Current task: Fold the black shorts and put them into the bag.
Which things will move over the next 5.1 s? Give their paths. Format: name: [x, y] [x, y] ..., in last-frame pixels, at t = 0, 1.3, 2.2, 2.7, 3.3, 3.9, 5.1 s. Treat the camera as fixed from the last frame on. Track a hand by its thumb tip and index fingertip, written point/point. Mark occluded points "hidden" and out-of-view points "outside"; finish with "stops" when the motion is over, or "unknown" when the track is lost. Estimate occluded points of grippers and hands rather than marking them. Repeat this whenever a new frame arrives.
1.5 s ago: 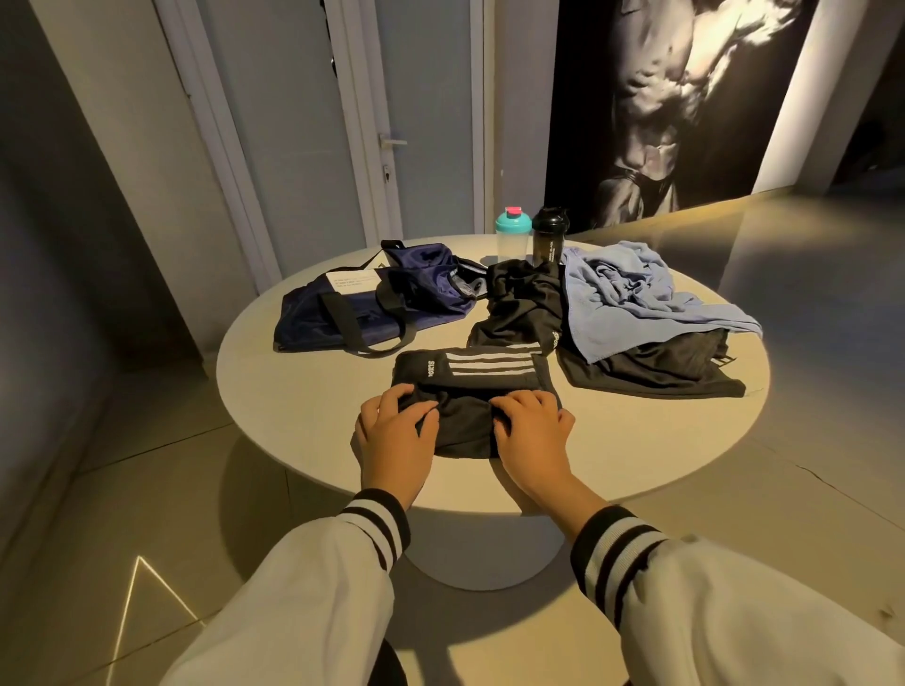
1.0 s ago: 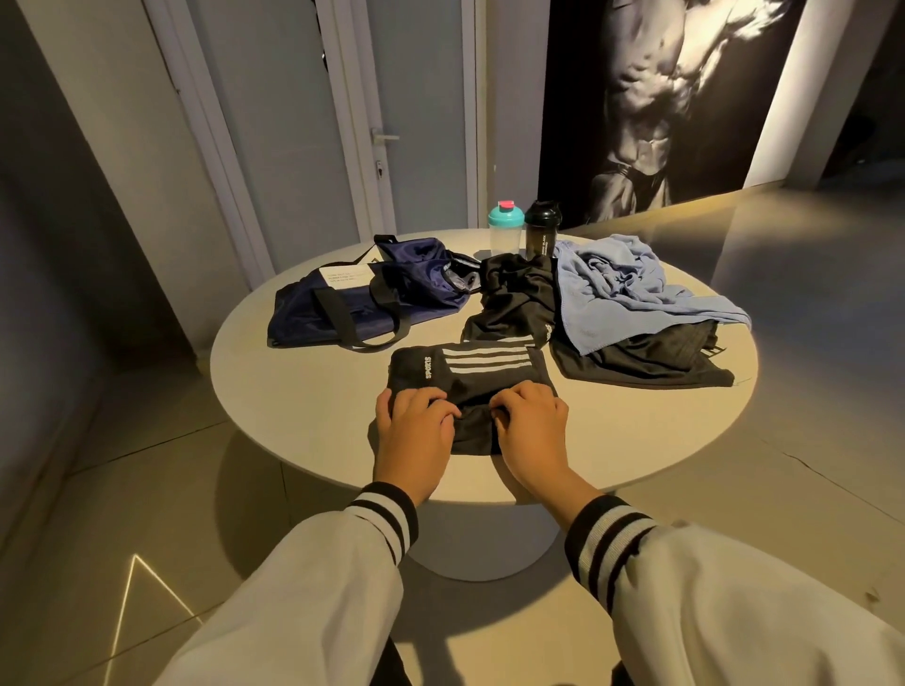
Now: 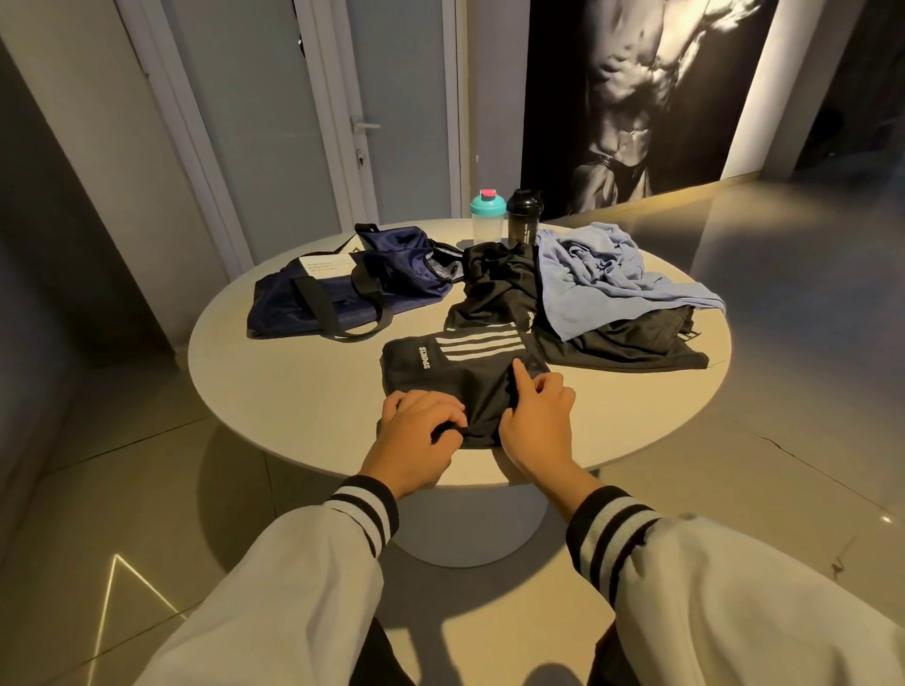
black shorts with white stripes and logo: [465, 378] [435, 371] [426, 371] [428, 374] [427, 393] [438, 418] [434, 371]
left hand: [454, 427]/[467, 425] [449, 413]/[455, 410] [424, 406]/[437, 385] [456, 412]/[452, 379] [492, 465]/[466, 404] [456, 427]/[479, 407] [453, 393]/[466, 400]
right hand: [511, 403]/[521, 359] [513, 392]/[506, 373] [464, 409]/[465, 389] [477, 403]/[474, 381] [492, 424]/[487, 386] [526, 395]/[506, 376] [450, 376]/[447, 357]

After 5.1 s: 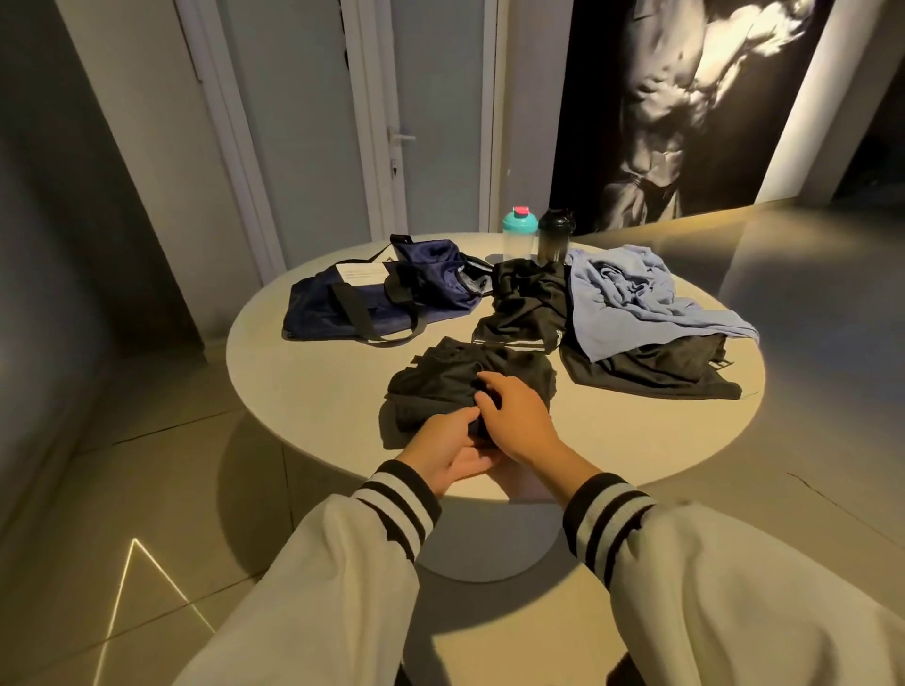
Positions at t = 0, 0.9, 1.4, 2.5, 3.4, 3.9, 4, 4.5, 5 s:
black shorts with white stripes and logo: [464, 385] [484, 380] [515, 382] [500, 382] [514, 401] [507, 401] [506, 401] [498, 388] [509, 373]
left hand: [482, 409]/[495, 416] [473, 399]/[472, 399] [507, 394]/[512, 377] [522, 425]/[514, 390] [490, 407]/[491, 386] [506, 396]/[498, 356] [503, 400]/[497, 356] [467, 381]/[477, 362] [469, 377]/[474, 366]
right hand: [480, 391]/[477, 372] [503, 393]/[498, 398] [550, 389]/[547, 393] [539, 407]/[538, 382] [561, 387]/[563, 376] [527, 381]/[529, 362] [525, 380]/[529, 359] [505, 384]/[509, 362] [498, 387]/[494, 375]

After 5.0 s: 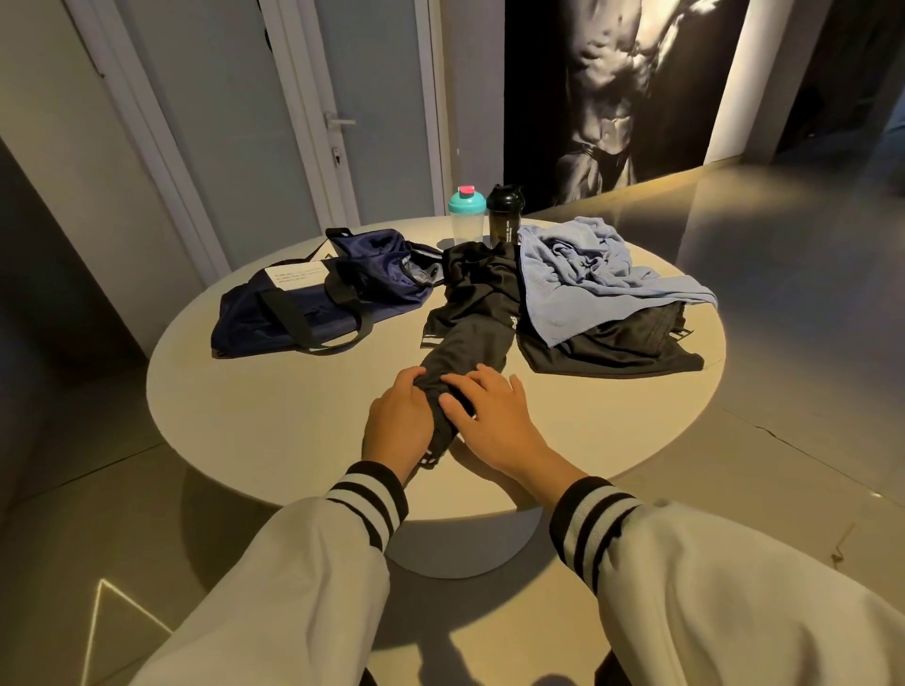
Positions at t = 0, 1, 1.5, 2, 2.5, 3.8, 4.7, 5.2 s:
black shorts with white stripes and logo: [458, 371] [428, 379] [440, 391] [456, 392] [451, 399] [354, 277] [398, 193] [391, 294]
navy blue duffel bag: [325, 294] [325, 294] [325, 294] [325, 294] [325, 294] [325, 294] [336, 271] [357, 324]
left hand: [414, 381]/[421, 366] [435, 401]/[433, 381] [406, 408]/[414, 364] [427, 420]/[424, 378] [408, 404]/[389, 379] [333, 245]/[325, 237] [383, 288]/[385, 301] [337, 325]/[344, 316]
right hand: [447, 389]/[444, 374] [474, 400]/[465, 382] [470, 415]/[445, 405] [449, 407]/[446, 382] [451, 409]/[449, 389] [355, 273]/[350, 242] [400, 193]/[412, 170] [403, 294]/[410, 288]

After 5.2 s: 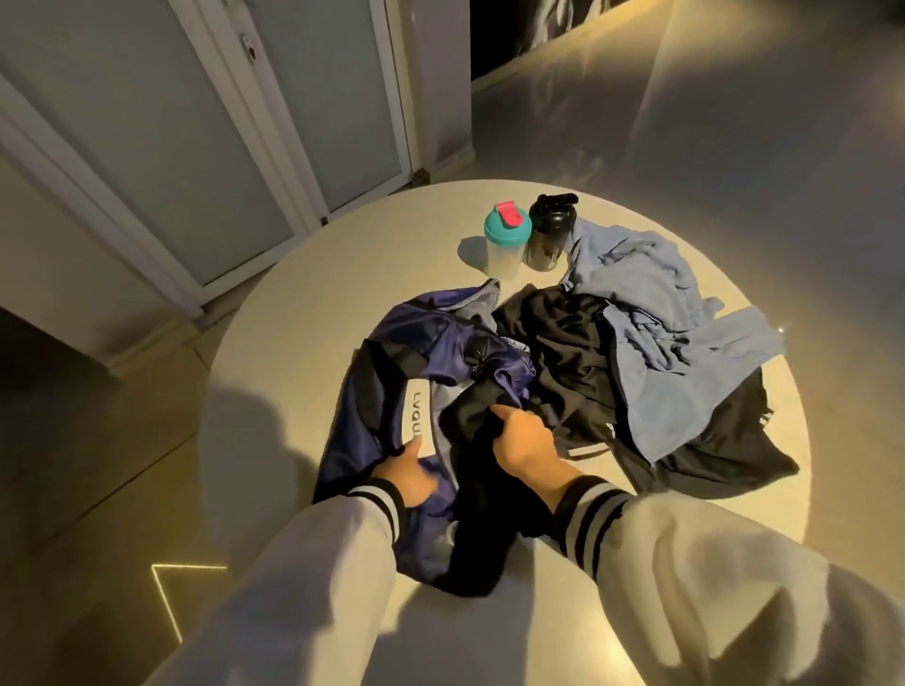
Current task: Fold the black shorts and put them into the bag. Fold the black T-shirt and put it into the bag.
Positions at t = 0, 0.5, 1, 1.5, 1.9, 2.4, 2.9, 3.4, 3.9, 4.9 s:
black shorts with white stripes and logo: [481, 431] [482, 457] [467, 466] [450, 425] [446, 423] [444, 432] [414, 407] hidden hidden hidden
navy blue duffel bag: [424, 431] [441, 452] [447, 465] [446, 472] [451, 472] [445, 467] [418, 440] [354, 432] [338, 435] [339, 442]
left hand: [431, 482]/[418, 442] [441, 444]/[442, 414] [417, 439]/[409, 392] [409, 448]/[399, 399] [418, 455]/[410, 400] [405, 459]/[417, 416] [362, 417]/[377, 379] [382, 430]/[391, 418] [382, 439]/[391, 404] [611, 408]/[609, 373]
right hand: [501, 441]/[494, 410] [488, 437]/[496, 411] [465, 463]/[472, 439] [430, 422]/[474, 401] [425, 421]/[458, 402] [465, 427]/[465, 397] [444, 442]/[447, 403] [440, 406]/[441, 391] [422, 428]/[415, 415] [621, 415]/[604, 399]

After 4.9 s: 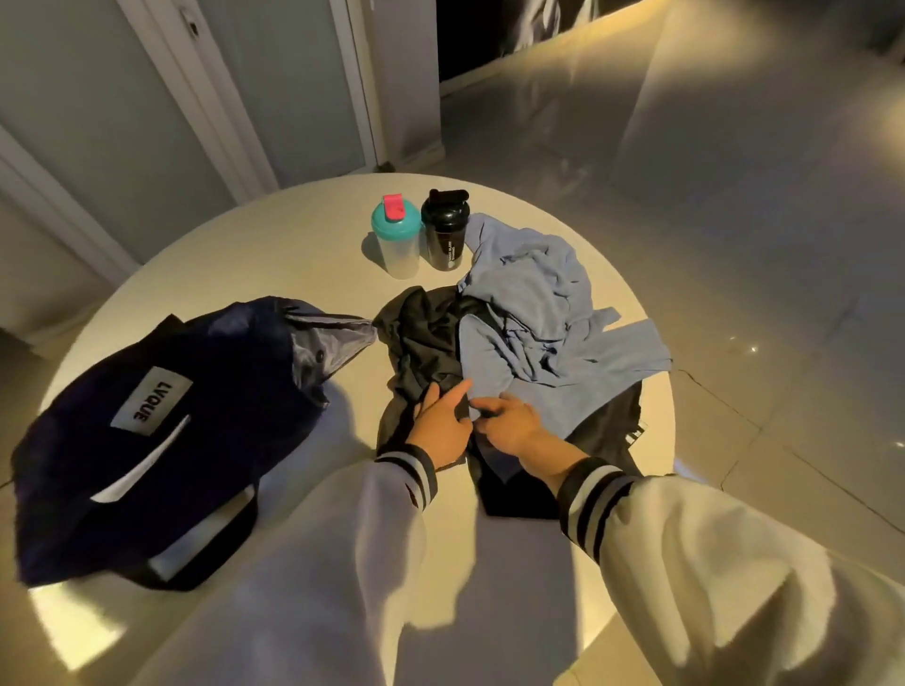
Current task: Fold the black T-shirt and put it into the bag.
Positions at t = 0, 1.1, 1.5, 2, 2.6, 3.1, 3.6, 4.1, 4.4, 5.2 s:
black shorts with elastic waistband: [431, 385] [422, 409] [424, 450] [415, 572] [426, 619] [406, 629] outside outside outside outside
left hand: [460, 417]/[467, 380] [439, 432]/[432, 428] [424, 471]/[422, 460] [400, 598]/[400, 576] [436, 621]/[425, 576] [333, 630]/[313, 607] [432, 648]/[428, 652] [393, 617]/[392, 575] [420, 639]/[403, 576] [422, 678]/[409, 664]
right hand: [478, 424]/[468, 407] [449, 418]/[456, 391] [450, 463]/[441, 463] [455, 561]/[452, 527] [444, 606]/[439, 570] [454, 598]/[458, 559] [450, 604]/[446, 570] [424, 607]/[426, 559] [481, 612]/[464, 603] [454, 658]/[440, 642]

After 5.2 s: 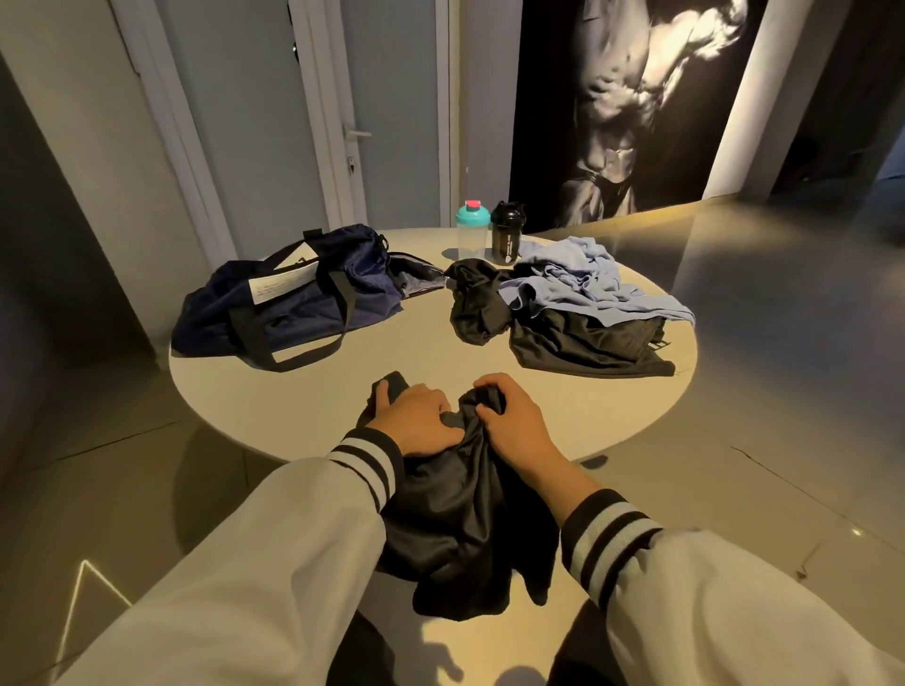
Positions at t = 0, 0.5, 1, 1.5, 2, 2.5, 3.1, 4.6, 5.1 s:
black shorts with elastic waistband: [460, 498] [483, 472] [468, 496] [465, 472] [461, 479] [484, 504] [477, 560] [480, 503] [490, 517]
left hand: [456, 422]/[445, 423] [449, 352]/[440, 343] [452, 344]/[451, 337] [448, 325]/[445, 320] [459, 348]/[455, 343] [479, 393]/[464, 386] [454, 421]/[440, 420] [484, 386]/[491, 356] [495, 352]/[482, 312]
right hand: [486, 410]/[476, 388] [532, 370]/[540, 341] [517, 374]/[524, 359] [473, 315]/[490, 322] [478, 347]/[476, 328] [540, 373]/[532, 364] [540, 437]/[528, 425] [514, 381]/[512, 383] [509, 335]/[509, 333]

